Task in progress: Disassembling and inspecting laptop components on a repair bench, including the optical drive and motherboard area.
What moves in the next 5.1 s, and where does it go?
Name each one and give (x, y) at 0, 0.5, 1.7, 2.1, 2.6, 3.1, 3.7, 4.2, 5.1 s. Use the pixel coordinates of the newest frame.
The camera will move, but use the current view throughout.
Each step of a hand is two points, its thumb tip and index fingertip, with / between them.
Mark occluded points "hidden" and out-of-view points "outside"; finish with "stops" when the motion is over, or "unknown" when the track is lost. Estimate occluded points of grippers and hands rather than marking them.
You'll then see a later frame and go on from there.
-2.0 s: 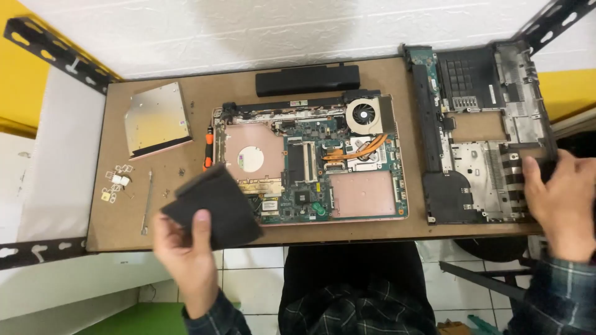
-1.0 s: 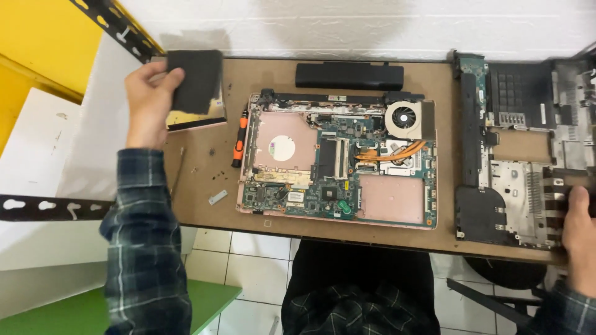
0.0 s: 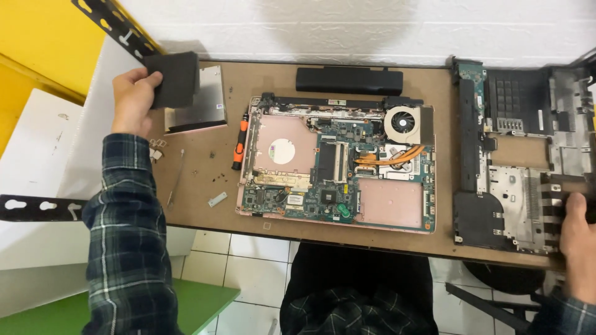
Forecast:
black insulating sheets: (171, 80) (190, 94) stops
orange and black screwdriver: (240, 140) (240, 140) (242, 143) (221, 133) (316, 209) (274, 195) (200, 202) (196, 202) (245, 201)
left hand: (160, 73)/(156, 69) (173, 84)/(147, 72) (243, 155)/(238, 163) (206, 154)/(217, 152) (292, 223)/(304, 218) (257, 206)/(270, 199) (188, 218)/(199, 209) (183, 218)/(195, 209) (221, 207)/(230, 199)
right hand: (578, 196)/(577, 220) (579, 195)/(567, 211) (579, 197)/(593, 201) (592, 213)/(570, 256) (378, 225)/(374, 189) (291, 170)/(280, 174) (233, 132)/(238, 133) (236, 130)/(242, 131) (277, 186)/(275, 186)

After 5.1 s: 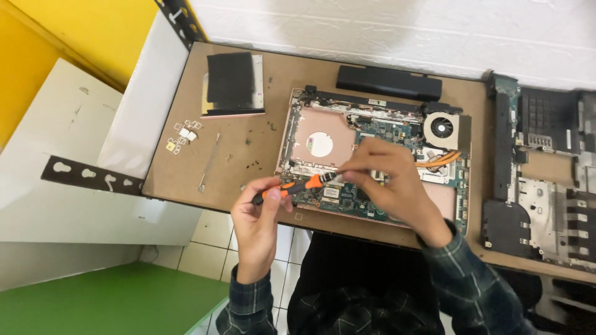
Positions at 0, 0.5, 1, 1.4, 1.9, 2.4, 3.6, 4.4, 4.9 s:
orange and black screwdriver: (296, 187) (324, 182) (356, 207) (490, 203) (476, 205) (466, 201) stops
thin white ribbon cable: (210, 162) (210, 162) (210, 162) (210, 162) (210, 162) (214, 153) (228, 157) stops
left hand: (275, 190)/(281, 183) (309, 180)/(308, 164) (371, 212)/(359, 204) (257, 171)/(261, 159) (214, 160)/(220, 155) (227, 160)/(229, 155) (222, 165)/(218, 152) (209, 154)/(209, 148) (209, 157)/(195, 145)
right hand: (340, 172)/(335, 173) (375, 197)/(370, 201) (373, 213)/(366, 205) (482, 221)/(458, 211) (470, 224)/(451, 214) (462, 214)/(442, 205) stops

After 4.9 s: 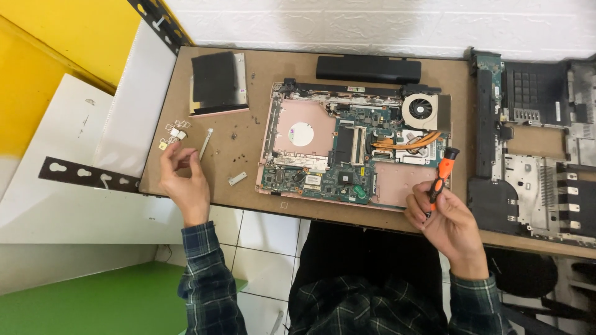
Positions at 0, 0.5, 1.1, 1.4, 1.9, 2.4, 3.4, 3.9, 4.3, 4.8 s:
black insulating sheets: (214, 79) (214, 79) (214, 79) (214, 79) (214, 79) (214, 79) (214, 79) (220, 67) (276, 59) (280, 65)
left hand: (194, 153)/(179, 142) (204, 155)/(183, 140) (322, 210)/(283, 171) (224, 163)/(190, 142) (215, 161)/(191, 138) (221, 157)/(198, 127) (210, 94)/(186, 83) (230, 83)/(212, 67) (271, 72)/(269, 60) (268, 84)/(266, 59)

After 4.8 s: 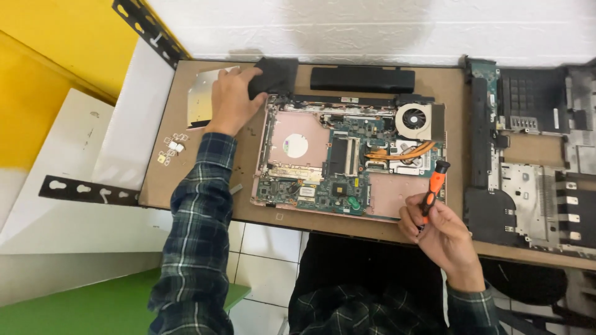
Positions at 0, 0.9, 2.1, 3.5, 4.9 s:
black insulating sheets: (274, 77) (254, 62) (214, 71) (526, 159) (526, 159)
orange and black screwdriver: (432, 193) (431, 193) (436, 193) (448, 211) (428, 198)
silver optical drive: (203, 98) (203, 98) (203, 98) (217, 98) (329, 185)
left hand: (262, 96)/(260, 72) (240, 75)/(244, 68) (208, 93)/(203, 88) (237, 94)/(204, 84) (310, 207)/(323, 151)
right hand: (430, 208)/(408, 199) (431, 210)/(409, 202) (435, 207)/(411, 198) (434, 236)/(419, 218) (438, 228)/(406, 188)

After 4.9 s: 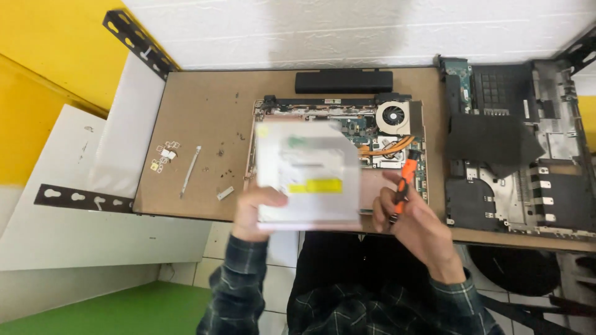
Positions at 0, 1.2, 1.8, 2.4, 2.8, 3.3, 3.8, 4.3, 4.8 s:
orange and black screwdriver: (404, 184) hidden (341, 191) (332, 195) (249, 160) (262, 150) (279, 154) stops
silver optical drive: (308, 175) (431, 225) (403, 257) (393, 208) (442, 184) (453, 177) (414, 179) stops
left hand: (293, 198)/(305, 147) (333, 195)/(346, 175) (343, 182)/(366, 201) (365, 208)/(360, 206) (256, 171)/(246, 144) (256, 164)/(256, 146) (256, 174)/(252, 165) (272, 217)/(270, 221) (280, 215)/(271, 221)
right hand: (414, 211)/(385, 178) (420, 221)/(377, 172) (445, 215)/(397, 179) (422, 209)/(391, 204) (455, 201)/(443, 177) (465, 197)/(456, 169) (426, 196)/(449, 164) stops

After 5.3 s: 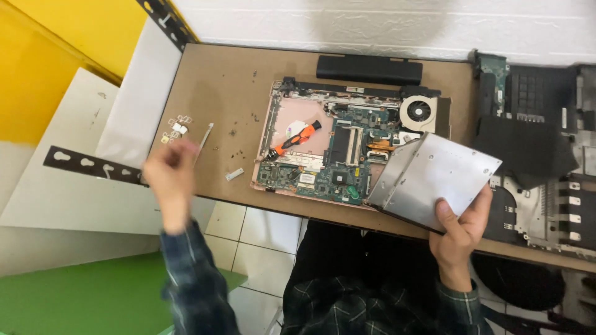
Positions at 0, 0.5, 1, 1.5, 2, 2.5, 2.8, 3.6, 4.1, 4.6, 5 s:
silver optical drive: (434, 181) (432, 182) (431, 183) (433, 183) (442, 199) (424, 222) (421, 218) (430, 210) (409, 205) (385, 198) (392, 197)
small flat metal bracket: (235, 173) (235, 173) (237, 173) (253, 175) (286, 184) (331, 197) (368, 207) (351, 198) hidden hidden hidden
tiny square metal frame: (220, 165) (174, 131) (173, 124) stops
left hand: (188, 152)/(197, 150) (173, 129)/(175, 127) (243, 183)/(238, 175) (246, 173)/(247, 167) (388, 226)/(387, 194) (379, 213)/(387, 206) (382, 216)/(385, 194) (340, 191)/(346, 192) (370, 223)/(382, 203) (333, 207)/(345, 191) (324, 204)/(345, 189)
right hand: (443, 202)/(472, 173) (441, 201)/(470, 172) (441, 202)/(471, 171) (445, 203)/(480, 169) (435, 225)/(466, 192) (424, 228)/(422, 212) (434, 222)/(430, 208) (436, 218)/(444, 207) (433, 220)/(439, 217) (462, 227)/(448, 172) (421, 208)/(426, 166)

